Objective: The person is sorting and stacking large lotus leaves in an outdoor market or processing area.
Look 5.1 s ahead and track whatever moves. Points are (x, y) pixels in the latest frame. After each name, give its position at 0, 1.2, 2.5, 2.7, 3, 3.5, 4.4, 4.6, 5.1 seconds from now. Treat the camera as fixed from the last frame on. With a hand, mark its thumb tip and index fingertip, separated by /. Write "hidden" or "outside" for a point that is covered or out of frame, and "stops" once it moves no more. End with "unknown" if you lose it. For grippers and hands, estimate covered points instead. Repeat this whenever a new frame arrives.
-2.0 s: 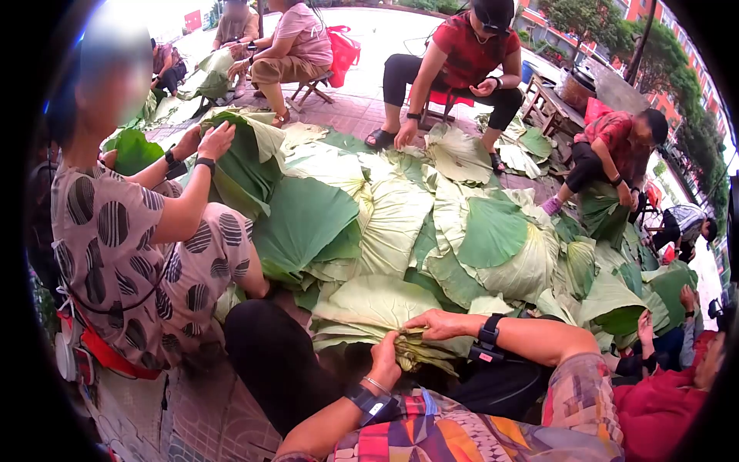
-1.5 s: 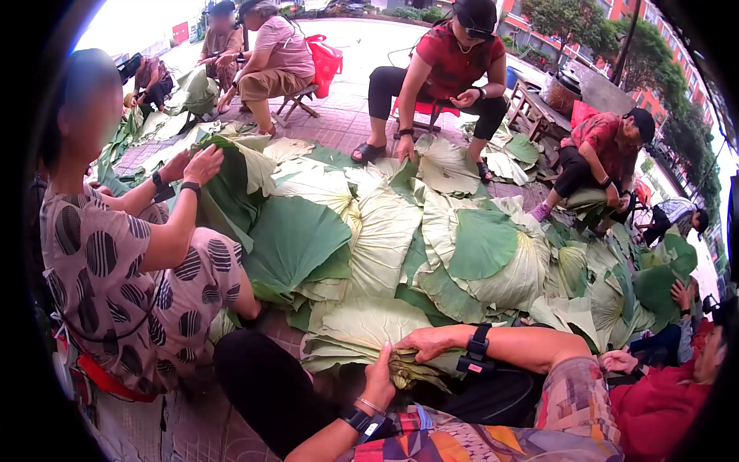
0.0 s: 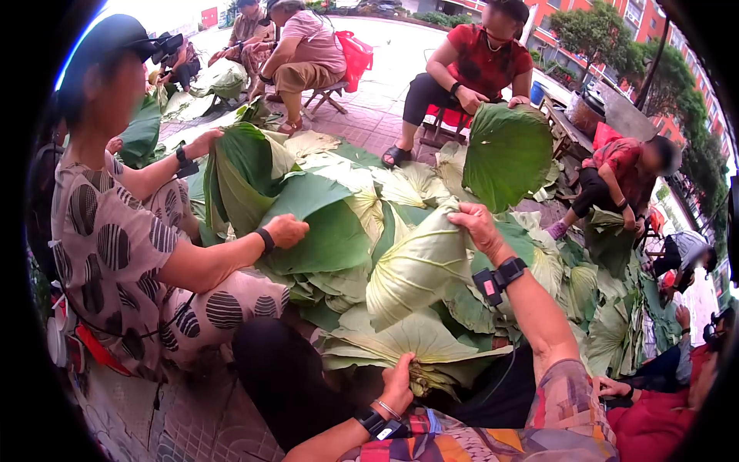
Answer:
stack of folded lotus leaves: (402, 349) (398, 350) (404, 351) (406, 352) (390, 357) (387, 358) (387, 360) (390, 359) (392, 355)
pale veined lotus leaf: (418, 266) (460, 280) (492, 268) (499, 258) (416, 296) (396, 321) (379, 332) stops
left hand: (411, 352)/(413, 357) (414, 352)/(415, 359) (415, 352)/(416, 358) (416, 352)/(417, 359) (413, 353)/(414, 357) (411, 351)/(414, 356) (400, 351)/(408, 351) (393, 344)/(412, 339) (407, 348)/(410, 353)
right hand: (451, 214)/(451, 220) (443, 309)/(444, 299) (519, 243)/(522, 237) (526, 223)/(530, 216) (420, 332)/(412, 318) (419, 326)/(415, 318) (413, 344)/(405, 339) (416, 339)/(408, 339) (415, 339)/(410, 335)

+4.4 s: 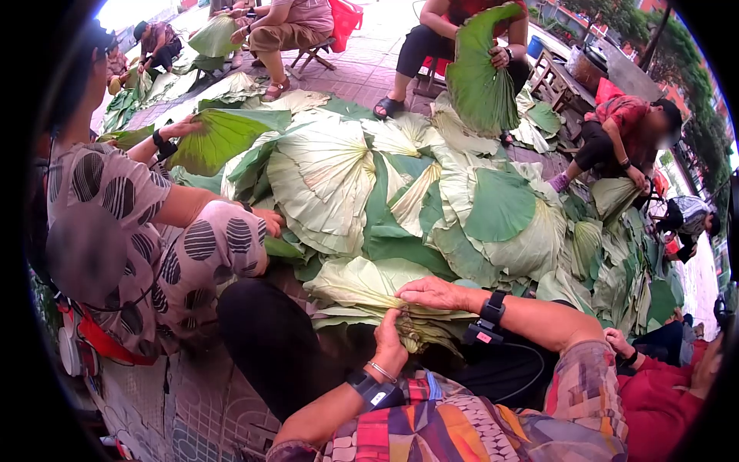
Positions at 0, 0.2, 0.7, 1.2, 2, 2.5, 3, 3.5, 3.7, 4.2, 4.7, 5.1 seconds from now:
pale veined lotus leaf: (369, 284) (369, 283) (373, 288) (382, 284) (382, 285) (387, 289) (381, 293) (380, 292) (376, 292) (372, 294) (377, 295) (379, 294)
large fan-shaped lotus leaf: (406, 214) (406, 214) (406, 214) (406, 214) (454, 202) (499, 151) (471, 168) (466, 216) (466, 216) (466, 216) (487, 202) (508, 128)
pale pleated lotus leaf: hidden hidden hidden hidden hidden (457, 128) (380, 186) stops
right hand: (406, 296)/(399, 292) (409, 291)/(401, 291) (409, 291)/(404, 287) (417, 230)/(432, 223) (483, 200)/(485, 203) (539, 101)/(538, 109) (520, 206)/(520, 206) (437, 262)/(450, 235) (436, 263)/(449, 238) (432, 258)/(451, 235) (522, 190)/(521, 195) (536, 151)/(535, 138)

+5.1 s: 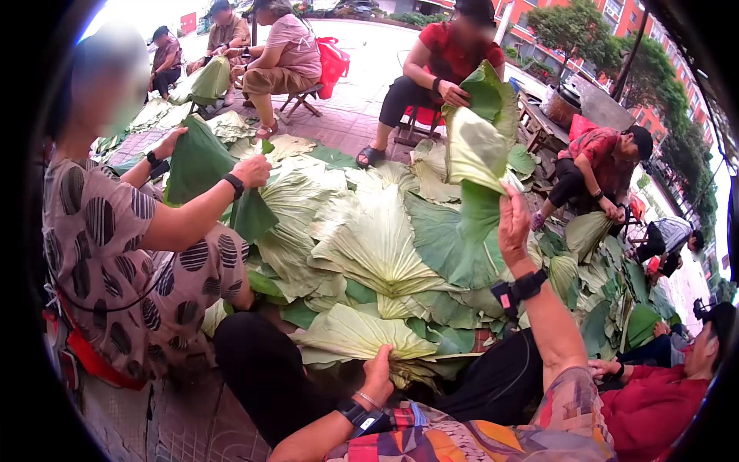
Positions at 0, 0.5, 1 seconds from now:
pale veined lotus leaf: (363, 331) (330, 339) (345, 334)
large fan-shaped lotus leaf: (477, 176) (382, 308) (400, 298)
right hand: (504, 194)/(503, 182) (390, 340)/(390, 329) (441, 286)/(447, 292)

